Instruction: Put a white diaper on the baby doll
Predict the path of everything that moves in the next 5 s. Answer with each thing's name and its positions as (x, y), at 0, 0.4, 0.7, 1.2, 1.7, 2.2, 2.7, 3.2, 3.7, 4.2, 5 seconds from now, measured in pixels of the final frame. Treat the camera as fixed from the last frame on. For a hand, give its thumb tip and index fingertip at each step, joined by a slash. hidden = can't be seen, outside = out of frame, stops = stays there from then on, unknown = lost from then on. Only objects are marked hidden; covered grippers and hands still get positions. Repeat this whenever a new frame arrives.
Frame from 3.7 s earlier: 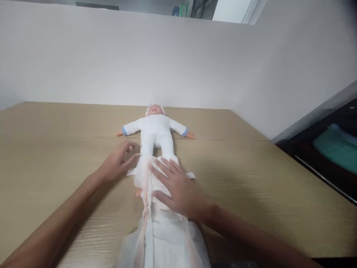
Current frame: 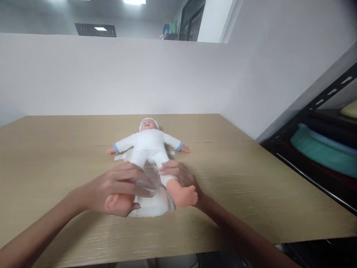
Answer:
baby doll in white outfit: (149, 146) (149, 148) (149, 148) (148, 149) (146, 156) stops
white diaper: (151, 185) (151, 185) (151, 185) (147, 184) (149, 177) (147, 168) (150, 165) (150, 161) (149, 163) (150, 164) (149, 168)
left hand: (139, 203)/(153, 198) (119, 211)/(131, 205) (118, 215)/(131, 206) (117, 217)/(128, 211) (113, 235)/(121, 236) (128, 241)/(134, 213) (140, 153)/(140, 151) unknown

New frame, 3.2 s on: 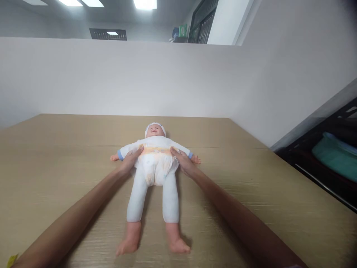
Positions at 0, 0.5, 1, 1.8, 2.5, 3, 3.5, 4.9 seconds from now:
white diaper: (156, 165) (155, 166) (157, 167) (155, 171) (155, 170) (154, 171) (151, 172) (149, 167)
right hand: (170, 147)/(164, 151) (169, 149)/(172, 158) (170, 151)/(170, 158) (180, 165)/(178, 164) (180, 167)/(189, 172) (176, 160)/(183, 167) unknown

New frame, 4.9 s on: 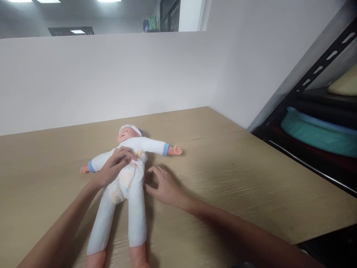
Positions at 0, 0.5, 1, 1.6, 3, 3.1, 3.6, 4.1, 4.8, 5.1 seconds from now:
white diaper: (126, 179) (123, 180) (124, 179) (126, 177) (126, 175) (126, 175) (132, 174) (124, 182) stops
left hand: (131, 158)/(135, 162) (126, 155)/(127, 158) (129, 157)/(132, 158) (129, 156)/(131, 158) (111, 159)/(112, 157) (104, 165)/(106, 164) (106, 179)/(102, 182) (98, 169)/(97, 166) (99, 166)/(101, 164) (112, 159)/(113, 158)
right hand: (145, 185)/(147, 179) (135, 180)/(140, 173) (145, 167)/(146, 160) (142, 160)/(145, 159) (144, 157)/(147, 161) (146, 156)/(150, 162) (149, 160)/(157, 171) (100, 182)/(104, 187) (104, 177)/(108, 162) (112, 178)/(113, 159)

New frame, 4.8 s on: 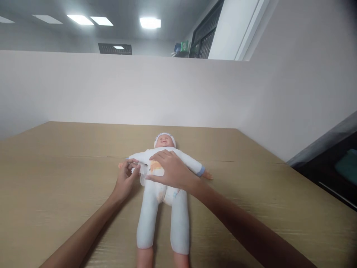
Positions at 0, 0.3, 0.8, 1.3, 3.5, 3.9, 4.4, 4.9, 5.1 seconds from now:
white diaper: (162, 185) (164, 186) (164, 181) (163, 184) (171, 184) stops
left hand: (140, 165)/(138, 163) (153, 162)/(151, 160) (158, 161)/(154, 159) (163, 166)/(159, 162) (148, 181)/(148, 169) (191, 169)/(191, 158) (193, 166)/(194, 160) (192, 162)/(193, 156) (173, 151)/(174, 149)
right hand: (146, 177)/(148, 164) (149, 180)/(152, 162) (152, 181)/(154, 153) (153, 179)/(153, 157) (193, 176)/(185, 174) (201, 173)/(197, 179) (196, 177)/(193, 183) (198, 173)/(196, 179) (200, 170)/(200, 168)

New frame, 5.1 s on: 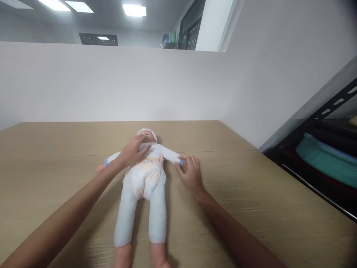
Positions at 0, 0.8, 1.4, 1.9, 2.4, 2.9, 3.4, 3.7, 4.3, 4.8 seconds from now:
baby doll in white outfit: (146, 167) (148, 165) (146, 160) (144, 164) (145, 162) (144, 163) (143, 164) stops
left hand: (149, 145)/(151, 143) (122, 167)/(117, 161) (121, 161)/(119, 153) (133, 200)/(136, 197) (133, 198)/(136, 195) (131, 196)/(132, 194) (139, 193)/(131, 185) (138, 191)/(128, 187) (134, 193)/(125, 188) (127, 196)/(124, 190)
right hand: (177, 162)/(178, 160) (175, 158)/(174, 151) (172, 159)/(172, 152) (156, 206)/(154, 211) (151, 198)/(152, 196) (154, 197)/(150, 195) (152, 194)/(155, 186) (149, 194)/(155, 199) (151, 192)/(154, 195) (150, 191)/(154, 194)

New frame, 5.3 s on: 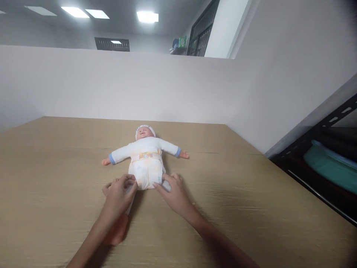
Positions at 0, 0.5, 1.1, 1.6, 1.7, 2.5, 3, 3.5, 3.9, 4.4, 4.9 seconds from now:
left hand: (136, 181)/(135, 181) (138, 180)/(138, 188) (137, 181)/(137, 184) (144, 184)/(141, 189) (146, 182)/(141, 188) (144, 183)/(140, 187) (143, 184)/(139, 188) (140, 175)/(144, 177) (144, 187)/(138, 187) (143, 188)/(139, 189) (143, 189)/(139, 191)

